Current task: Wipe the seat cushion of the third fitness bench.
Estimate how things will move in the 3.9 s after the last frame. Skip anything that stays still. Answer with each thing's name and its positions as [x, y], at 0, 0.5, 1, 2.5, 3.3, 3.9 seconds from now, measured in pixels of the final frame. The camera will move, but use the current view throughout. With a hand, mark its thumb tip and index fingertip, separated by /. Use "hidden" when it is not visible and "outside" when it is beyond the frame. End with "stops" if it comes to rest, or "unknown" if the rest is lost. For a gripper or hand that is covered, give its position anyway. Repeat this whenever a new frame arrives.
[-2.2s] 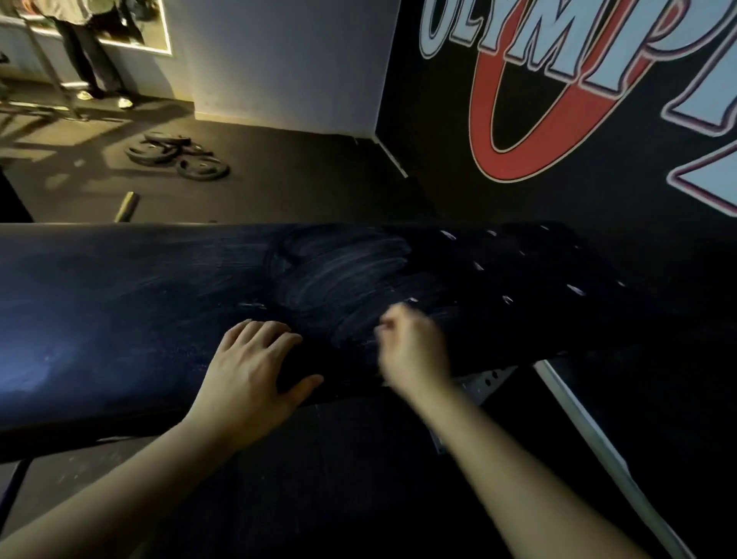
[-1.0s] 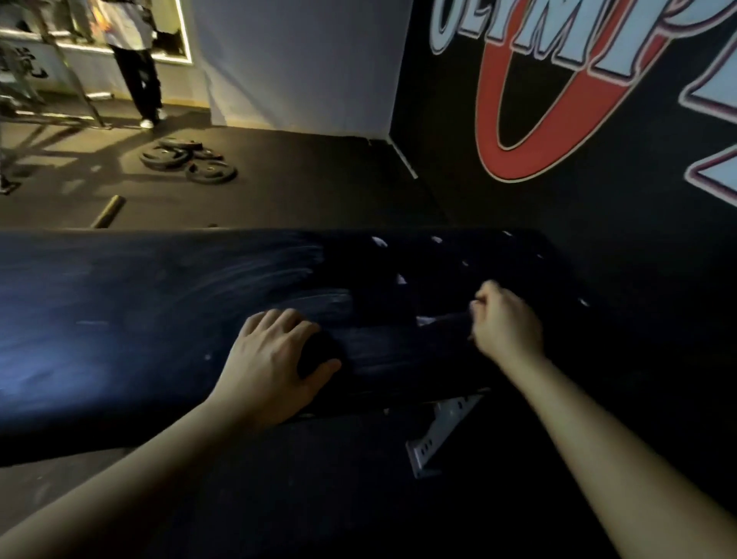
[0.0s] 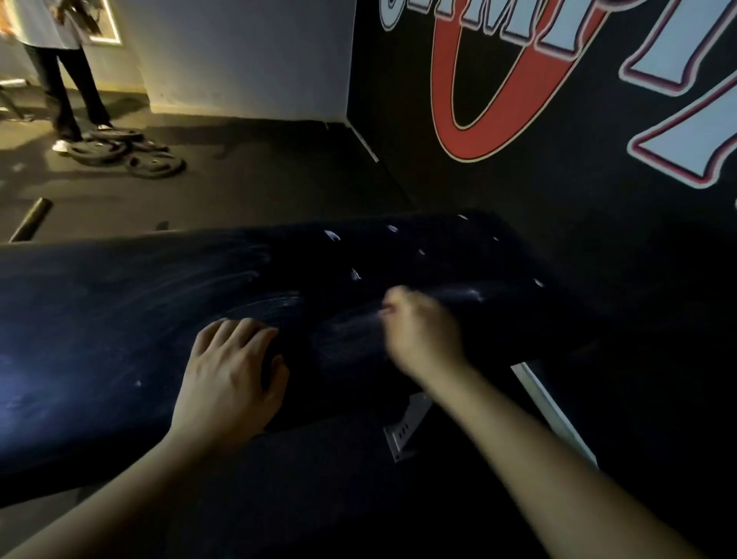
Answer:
dark red cleaning cloth: [386, 310] [390, 328] [400, 315] [360, 264] [351, 240] [401, 219]
left hand: [279, 358]/[276, 338] [391, 331]/[378, 322] [381, 309]/[394, 303] [252, 313]/[249, 293] [252, 288]/[243, 270] [258, 275]/[229, 254]
right hand: [391, 313]/[393, 308] [389, 296]/[383, 302] [426, 300]/[410, 284] [369, 274]/[368, 249] [349, 272]/[347, 263] [399, 228]/[400, 237]

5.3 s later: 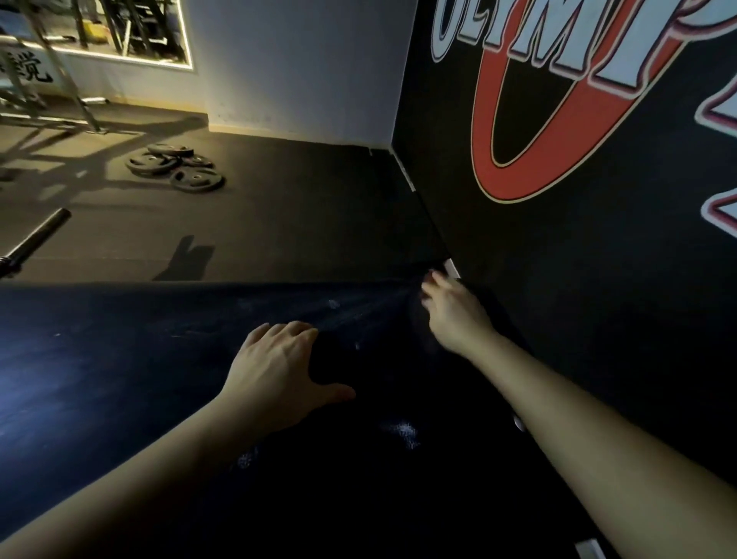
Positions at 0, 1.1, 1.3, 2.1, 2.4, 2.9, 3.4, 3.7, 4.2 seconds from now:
dark red cleaning cloth: [430, 282] [505, 438] [501, 334] [334, 463] [370, 421] [309, 461] [354, 447] [242, 407] [143, 465]
left hand: [362, 391]/[325, 329] [359, 388]/[323, 348] [357, 385]/[321, 343] outside/[279, 420] outside/[251, 442] outside/[249, 450] outside/[239, 481] [108, 495]/[130, 433] [89, 487]/[110, 425]
right hand: [427, 297]/[424, 284] [511, 491]/[489, 448] [497, 352]/[493, 334] [345, 540]/[328, 485] [365, 476]/[364, 449] [307, 534]/[301, 488] [370, 505]/[356, 470] [241, 462]/[239, 440] [159, 528]/[136, 492]

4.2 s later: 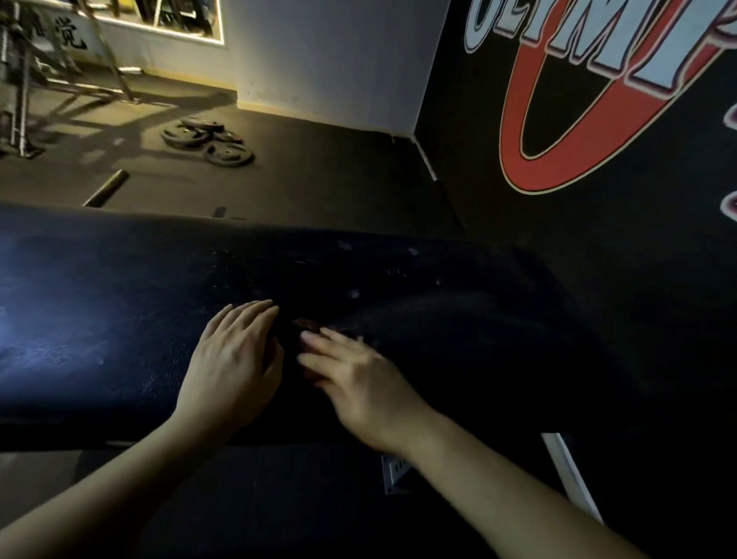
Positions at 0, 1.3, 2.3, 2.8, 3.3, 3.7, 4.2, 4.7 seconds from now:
dark red cleaning cloth: [311, 335] [333, 289] [335, 243] [406, 236] [398, 239] [383, 277] [362, 265] [333, 246]
left hand: [279, 344]/[273, 314] [261, 338]/[257, 310] [266, 337]/[261, 318] [402, 350]/[352, 334] [400, 363]/[352, 338] [395, 397]/[342, 362] [361, 426]/[299, 388] [261, 443]/[205, 418]
right hand: [327, 375]/[305, 354] [360, 312]/[337, 299] [343, 261]/[329, 252] [410, 237]/[396, 234] [404, 240]/[390, 237] [404, 289]/[381, 283] [378, 277]/[357, 273] [339, 264]/[327, 256]

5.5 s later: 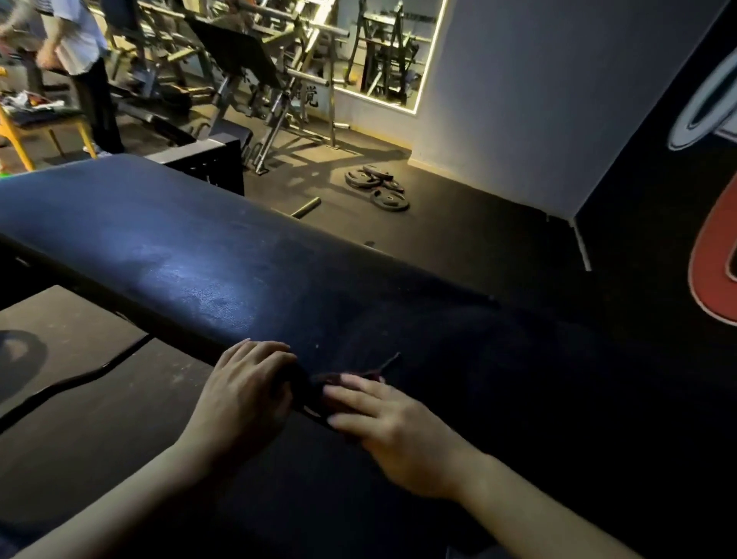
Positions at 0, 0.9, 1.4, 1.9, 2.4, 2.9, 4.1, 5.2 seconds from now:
dark red cleaning cloth: [340, 388] [397, 372] [397, 337] [365, 350] [383, 298] [404, 279] [510, 419] [528, 393]
left hand: [287, 389]/[295, 373] [409, 405]/[390, 373] [348, 303]/[362, 290] [300, 377]/[315, 369] [346, 380]/[331, 364] [349, 377]/[331, 371] [452, 407]/[429, 386] [456, 416]/[437, 401]
right hand: [364, 431]/[334, 421] [392, 345]/[388, 347] [418, 300]/[402, 293] [363, 377]/[372, 339] [370, 307]/[372, 292] [388, 291]/[385, 281] [525, 482]/[497, 437] [524, 419]/[532, 419]

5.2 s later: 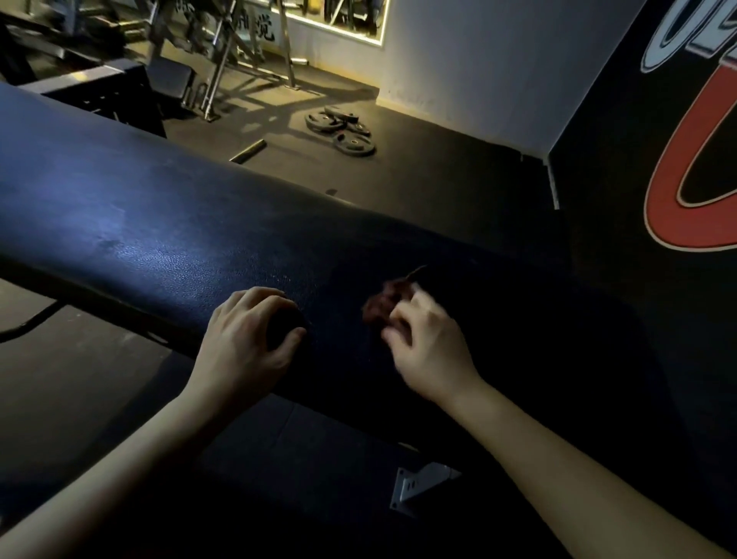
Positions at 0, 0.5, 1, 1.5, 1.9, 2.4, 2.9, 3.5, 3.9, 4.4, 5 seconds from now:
dark red cleaning cloth: [388, 303] [391, 287] [384, 281] [286, 238] [292, 235] [181, 270] [525, 261] [481, 262] [469, 259] [515, 241] [522, 354]
left hand: [303, 329]/[296, 318] [300, 332]/[296, 318] [265, 337]/[259, 320] [232, 357]/[222, 328] [174, 340]/[175, 331] [170, 321]/[176, 310] [401, 318]/[385, 296] [449, 349]/[419, 315] [451, 350]/[424, 317] [455, 350]/[423, 314] [460, 392]/[436, 362]
right hand: [382, 329]/[391, 328] [393, 298]/[402, 298] [389, 301]/[393, 300] [285, 245]/[292, 238] [291, 251]/[291, 246] [192, 298]/[183, 298] [528, 269]/[525, 264] [481, 281]/[481, 277] [476, 271]/[470, 265] [524, 241]/[520, 237] [531, 385]/[521, 375]

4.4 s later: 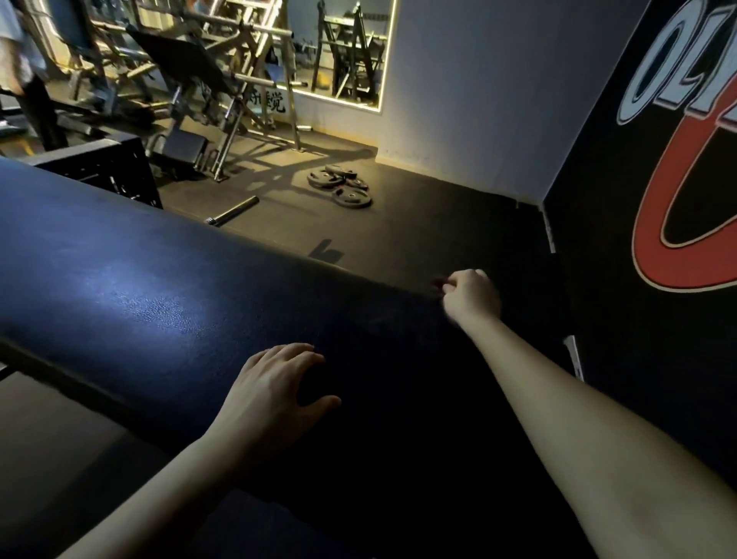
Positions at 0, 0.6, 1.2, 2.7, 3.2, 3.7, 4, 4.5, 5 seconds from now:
dark red cleaning cloth: [442, 285] [409, 404] [468, 391] [564, 490] [516, 316] [502, 326] [495, 317] [519, 316] [533, 459]
left hand: [339, 398]/[327, 360] [334, 446]/[328, 413] [306, 495]/[309, 441] [371, 557]/[373, 514] [527, 507]/[478, 462] [535, 507]/[480, 461] [533, 505]/[479, 461] [536, 506]/[478, 457] [470, 533]/[448, 505]
right hand: [449, 285]/[449, 281] [416, 438]/[409, 427] [474, 402]/[472, 388] [568, 527]/[565, 509] [514, 320]/[515, 315] [507, 333]/[502, 330] [500, 315]/[494, 312] [536, 319]/[522, 312] [582, 457]/[562, 445]

